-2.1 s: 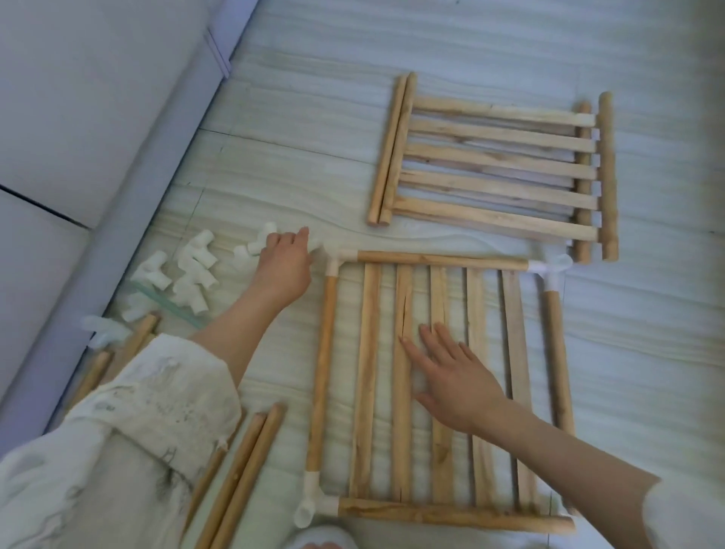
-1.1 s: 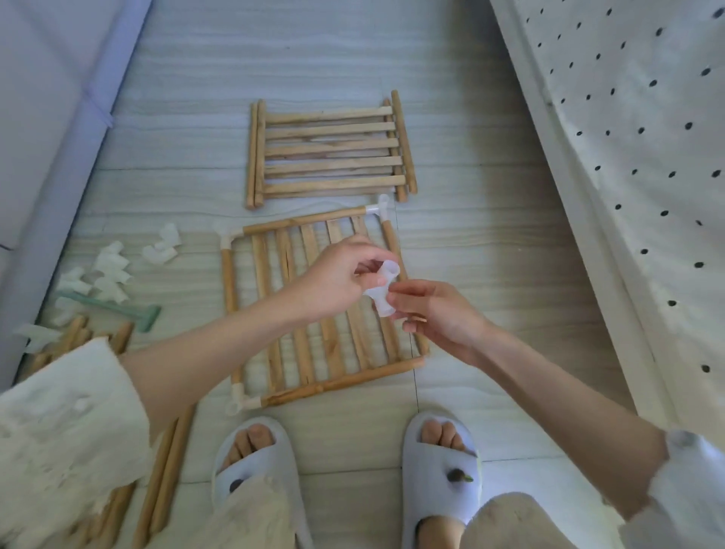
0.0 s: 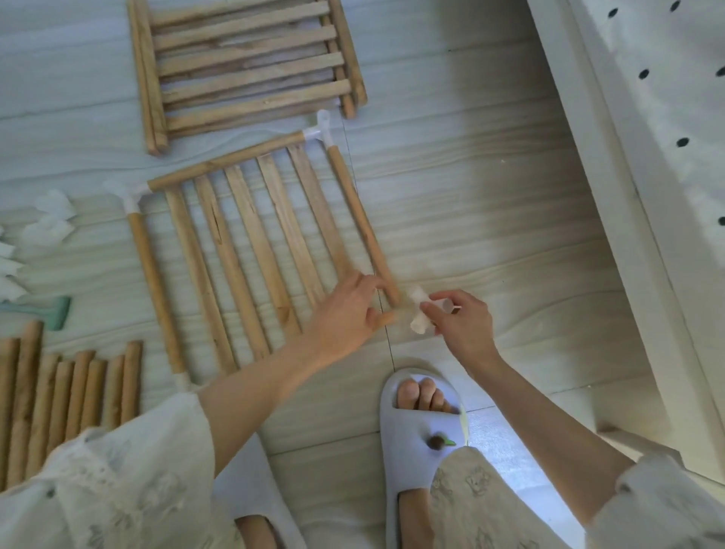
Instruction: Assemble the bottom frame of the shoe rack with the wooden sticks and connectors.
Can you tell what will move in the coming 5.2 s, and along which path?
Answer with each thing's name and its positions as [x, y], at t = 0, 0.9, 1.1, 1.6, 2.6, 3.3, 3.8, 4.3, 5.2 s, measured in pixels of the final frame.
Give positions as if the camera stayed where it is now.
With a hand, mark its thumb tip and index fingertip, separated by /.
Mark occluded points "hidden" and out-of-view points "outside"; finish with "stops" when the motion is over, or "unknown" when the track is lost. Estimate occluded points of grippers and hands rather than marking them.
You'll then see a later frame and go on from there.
slatted wooden frame with white corner connectors: [266, 263] [265, 260] [264, 254] [260, 251] [264, 241] [257, 238] [252, 240] [242, 236] [100, 215]
white plastic corner connector: [426, 310] [416, 317] [417, 315] [416, 315] [410, 276] [407, 271] [404, 274] [396, 270] [369, 193]
left hand: [373, 304]/[384, 284] [380, 284]/[388, 293] [390, 273]/[391, 289] [402, 264]/[393, 276] [384, 283]/[387, 292] [371, 298]/[376, 283] [377, 292]/[373, 290] [385, 289]/[363, 291] [332, 189]/[288, 200]
right hand: [421, 301]/[426, 297] [416, 320]/[422, 296] [416, 317]/[422, 302] [414, 319]/[420, 303] [408, 278]/[415, 269] [404, 273]/[411, 265] [401, 273]/[412, 271] [391, 267]/[405, 266] [368, 140]/[408, 211]

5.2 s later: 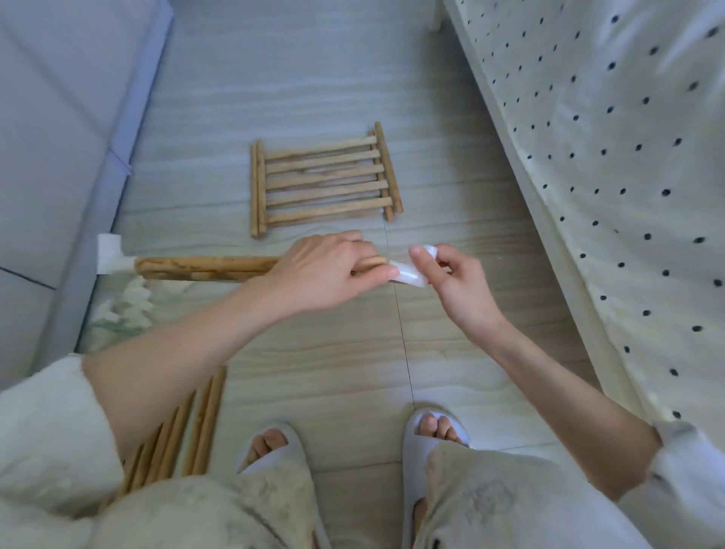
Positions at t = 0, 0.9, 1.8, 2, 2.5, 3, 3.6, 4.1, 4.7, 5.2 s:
slatted wooden frame with white corner connectors: [266, 272] [290, 278] [284, 272] [285, 268] [277, 258] [276, 250] [287, 249] [295, 255] [300, 276] [314, 310]
white plastic corner connector: [412, 269] [427, 264] [402, 257] [401, 239] [395, 229] [393, 208] [408, 193] [415, 202] [422, 224] [442, 280]
left hand: [398, 266]/[371, 270] [415, 267]/[385, 264] [375, 264]/[367, 237] [338, 246]/[326, 228] [334, 238]/[307, 232] [324, 207]/[320, 188] [146, 146]/[156, 146] [165, 178]/[176, 181] [174, 235]/[183, 239] [180, 294]/[187, 307]
right hand: [413, 246]/[431, 279] [437, 231]/[437, 265] [411, 220]/[404, 254] [411, 207]/[405, 231] [406, 172]/[380, 205] [406, 158]/[384, 189] [394, 139]/[381, 176] [403, 155]/[393, 188] [427, 166]/[404, 208] [421, 255]/[425, 263]

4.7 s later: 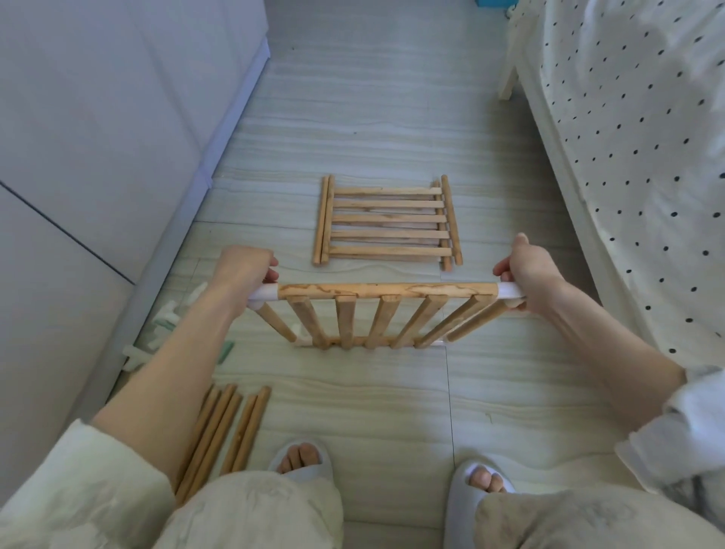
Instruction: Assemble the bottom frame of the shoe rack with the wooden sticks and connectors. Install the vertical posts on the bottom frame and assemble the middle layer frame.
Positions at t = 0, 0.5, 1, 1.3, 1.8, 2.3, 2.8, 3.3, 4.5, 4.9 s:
slatted wooden frame with white corner connectors: [381, 319] [390, 358] [374, 298] [363, 241] [374, 321] [364, 367] [359, 375] [368, 342] [374, 335] [374, 335]
white plastic corner connector: [511, 291] [524, 346] [508, 368] [497, 359] [483, 380] [442, 420] [435, 411] [440, 398] [455, 417] [455, 417]
left hand: [272, 260]/[281, 266] [269, 317]/[267, 328] [259, 366]/[250, 306] [258, 337]/[238, 276] [174, 244]/[225, 255] [227, 289]/[238, 286] [242, 268]/[251, 280] [217, 285]/[235, 282] [279, 349]/[281, 336] [235, 442]/[198, 417]
right hand: [520, 237]/[492, 271] [505, 321]/[505, 328] [504, 357]/[487, 324] [481, 257]/[482, 268] [484, 288]/[480, 300] [533, 270]/[489, 279] [504, 251]/[457, 284] [507, 287]/[487, 290] [390, 358]/[391, 337] [358, 388]/[353, 361]

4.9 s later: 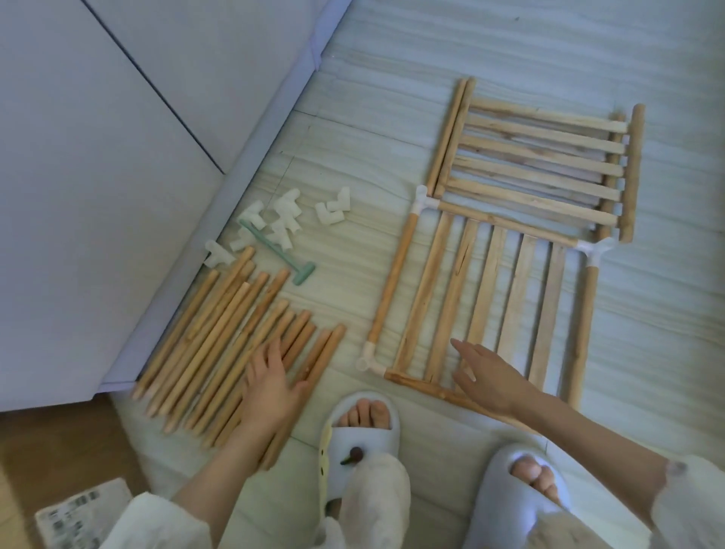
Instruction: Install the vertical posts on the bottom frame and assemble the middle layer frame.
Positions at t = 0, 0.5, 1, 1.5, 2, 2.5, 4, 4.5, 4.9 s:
round wooden stick: hidden hidden [300, 360] [433, 271] [658, 215] outside [687, 208] stops
round wooden stick: hidden hidden [297, 356] [419, 276] [457, 242] [467, 211] [483, 205] [462, 200] [489, 136]
round wooden stick: hidden hidden [290, 356] [409, 283] [431, 225] [438, 207] [450, 200] [435, 191] [355, 258]
round wooden stick: hidden hidden [296, 367] [406, 293] [429, 245] [437, 229] [449, 221] [429, 215] [352, 269]
left hand: [303, 376]/[270, 338] [310, 380]/[274, 339] [319, 354]/[309, 344] [466, 302]/[440, 263] [453, 194]/[455, 201] [454, 183]/[456, 180] [467, 177]/[467, 174] [456, 176]/[460, 171] [371, 248]/[368, 250]
right hand: [452, 366]/[450, 330] [449, 382]/[448, 351] [442, 368]/[438, 361] [479, 219]/[453, 249] [702, 177]/[676, 201] outside [699, 208]/[698, 213] [453, 233]/[455, 235] [456, 153]/[451, 153]

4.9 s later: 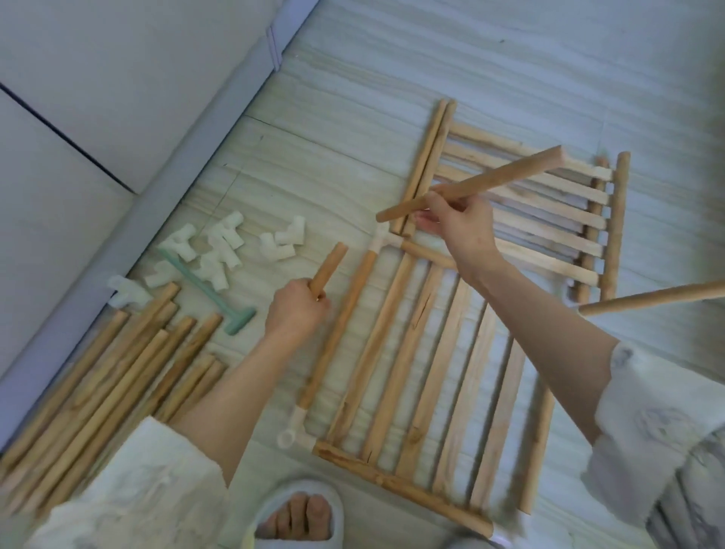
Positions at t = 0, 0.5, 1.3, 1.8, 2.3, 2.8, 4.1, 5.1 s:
round wooden stick: [471, 186] [426, 162] [396, 185] stops
round wooden stick: [304, 308] [313, 330] [311, 332] [391, 469] outside outside outside outside
round wooden stick: [299, 321] [313, 341] [303, 352] [357, 412] [229, 513] [218, 519] [279, 535] outside
left hand: [324, 296]/[321, 297] [347, 314]/[333, 316] [337, 305]/[332, 313] [428, 397]/[434, 424] [252, 454]/[277, 472] [236, 467]/[258, 486] [319, 495]/[311, 543] outside
right hand: [431, 197]/[425, 197] [397, 187]/[405, 192] [392, 216]/[407, 201] [406, 380]/[401, 406] [548, 499]/[526, 501] [527, 518]/[508, 508] outside outside

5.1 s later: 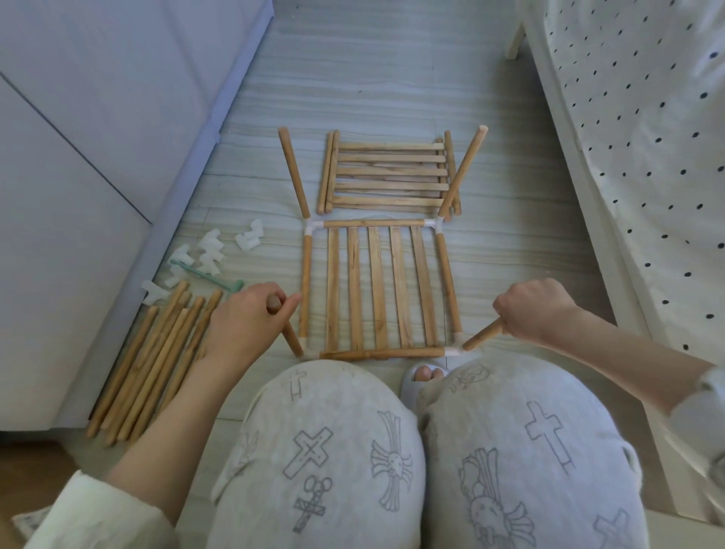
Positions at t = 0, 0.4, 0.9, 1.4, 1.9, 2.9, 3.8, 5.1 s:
white plastic corner connector: [247, 242] [247, 242] [247, 242] [247, 242] [247, 242] [247, 242] [247, 242] [260, 235]
left hand: [296, 290]/[281, 305] [279, 275]/[280, 309] [272, 264]/[284, 300] [275, 291]/[270, 306] [247, 264]/[275, 292] [284, 300]/[287, 300] [252, 322]/[267, 296] [266, 234]/[261, 236]
right hand: [490, 319]/[504, 313] [479, 322]/[513, 311] [484, 319]/[512, 314] [474, 322]/[504, 308] [489, 328]/[500, 316] [507, 313]/[504, 315] [431, 297]/[441, 298] [345, 279]/[343, 265]

